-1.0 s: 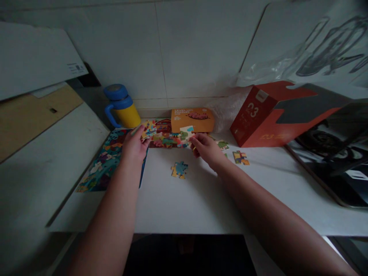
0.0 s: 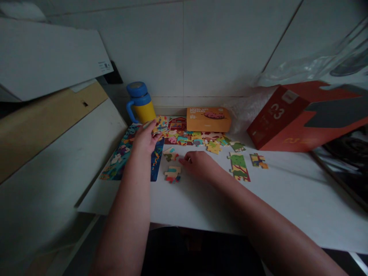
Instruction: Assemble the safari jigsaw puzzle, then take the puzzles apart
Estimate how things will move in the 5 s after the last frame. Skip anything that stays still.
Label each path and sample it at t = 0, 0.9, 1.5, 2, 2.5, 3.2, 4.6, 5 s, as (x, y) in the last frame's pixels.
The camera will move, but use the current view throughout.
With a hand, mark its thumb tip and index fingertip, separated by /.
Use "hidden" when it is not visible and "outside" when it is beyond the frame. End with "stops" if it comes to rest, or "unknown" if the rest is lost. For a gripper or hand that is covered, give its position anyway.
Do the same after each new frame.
stack of colorful puzzle pieces: (159, 126) (186, 138) (195, 138) (201, 138) (197, 142) (193, 144) stops
orange and yellow puzzle piece: hidden hidden (181, 136) (183, 137) (146, 146) hidden hidden hidden
yellow and red puzzle piece: hidden hidden hidden hidden hidden (174, 139) (166, 139) (138, 139)
left hand: (158, 121)/(154, 121) (183, 135)/(182, 126) (188, 138)/(185, 134) (187, 134)/(184, 134) (147, 139)/(143, 140) (177, 143)/(176, 145) (162, 140)/(160, 143) (139, 138)/(139, 142)
right hand: (181, 158)/(186, 165) (191, 139)/(193, 141) (193, 138)/(193, 138) (196, 134)/(195, 132) (190, 139)/(190, 137) (186, 144)/(185, 142) stops

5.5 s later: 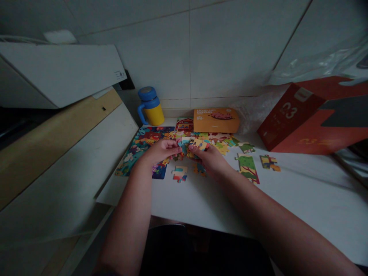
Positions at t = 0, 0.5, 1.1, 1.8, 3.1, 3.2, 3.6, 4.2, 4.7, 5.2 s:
orange patterned puzzle piece: hidden (178, 145) (177, 138) (149, 150) (148, 154) (148, 154) hidden hidden hidden hidden
left hand: (183, 151)/(180, 153) (181, 147)/(180, 149) (172, 140)/(173, 143) (147, 146)/(144, 149) unknown
right hand: (189, 146)/(189, 146) (190, 143)/(191, 142) (192, 142)/(193, 140) (193, 142)/(192, 141) (190, 146)/(189, 145) (190, 146)/(189, 145) (186, 150)/(184, 149) (188, 148)/(188, 148) (189, 147)/(187, 146) (191, 143)/(192, 145)

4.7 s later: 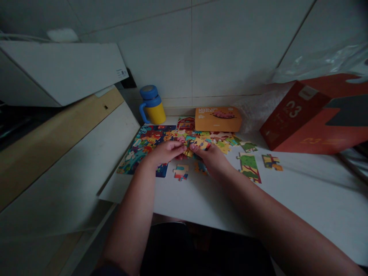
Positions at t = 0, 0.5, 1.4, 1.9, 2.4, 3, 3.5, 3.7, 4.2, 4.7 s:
stack of colorful puzzle pieces: (197, 145) (199, 143) (197, 142) (189, 150) (181, 163) (173, 175) (173, 176) (175, 171) (178, 165) (169, 184)
teal and white puzzle piece: hidden (187, 142) (157, 133) (133, 157) hidden hidden hidden hidden hidden hidden
yellow and purple puzzle piece: hidden hidden hidden hidden (168, 166) (148, 175) (137, 178) stops
green and teal puzzle piece: hidden hidden hidden hidden hidden hidden hidden hidden (167, 177) (128, 180)
left hand: (189, 149)/(187, 154) (190, 146)/(186, 148) (153, 132)/(152, 133) (131, 157)/(129, 157) (172, 169)/(170, 174) (147, 179)/(145, 180) (156, 185)/(156, 184) (154, 181)/(152, 183) (167, 183)/(168, 187) (127, 185)/(124, 185)
right hand: (191, 146)/(189, 144) (193, 142)/(194, 143) (195, 140)/(193, 140) (187, 151)/(186, 150) (177, 167)/(177, 165) (171, 180)/(173, 177) (169, 183)/(170, 178) (170, 178)/(173, 174) (172, 173)/(172, 173) (164, 192)/(170, 186)

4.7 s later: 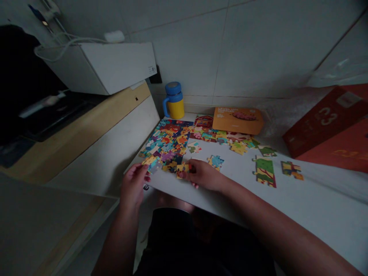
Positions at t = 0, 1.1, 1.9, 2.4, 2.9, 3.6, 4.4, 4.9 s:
stack of colorful puzzle pieces: (184, 171) (178, 177) stops
green and teal puzzle piece: (149, 162) (130, 163) (135, 162) stops
left hand: (149, 165)/(145, 165) (124, 166)/(124, 167) (134, 165)/(131, 167) (193, 199)/(195, 200) (207, 213)/(214, 205) (207, 209)/(214, 204) stops

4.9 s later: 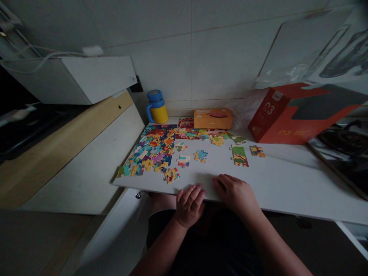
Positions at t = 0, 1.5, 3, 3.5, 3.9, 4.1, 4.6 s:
left hand: (201, 199)/(204, 192) (201, 165)/(197, 164) (200, 162)/(200, 164) (201, 163)/(201, 167) (202, 163)/(202, 167) (197, 159)/(198, 161) (147, 153)/(141, 153)
right hand: (215, 180)/(219, 186) (214, 172)/(213, 170) (210, 154)/(213, 151) (210, 156)/(211, 154) (210, 156)/(211, 156) (219, 150)/(217, 151) (222, 148)/(221, 151)

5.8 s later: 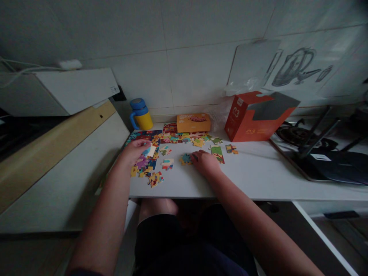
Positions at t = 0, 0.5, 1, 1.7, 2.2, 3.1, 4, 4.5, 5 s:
blue and yellow puzzle piece: (186, 159) (186, 159) (186, 159) (186, 159) (186, 159) (193, 158) (197, 158) stops
teal and white puzzle piece: (148, 150) (183, 145) (185, 149) (186, 149) (187, 151) (191, 152) (194, 152) stops
left hand: (152, 144)/(150, 143) (182, 144)/(183, 138) (183, 150)/(184, 144) (184, 153)/(184, 147) (185, 153)/(184, 151) (188, 165)/(187, 155) (193, 165)/(192, 158) stops
right hand: (192, 156)/(194, 157) (193, 156)/(193, 156) (194, 157)/(193, 155) (194, 157)/(193, 154) (196, 155)/(195, 153) (213, 161)/(211, 156) (209, 163)/(206, 156) (213, 165)/(208, 156) (212, 164)/(206, 158)

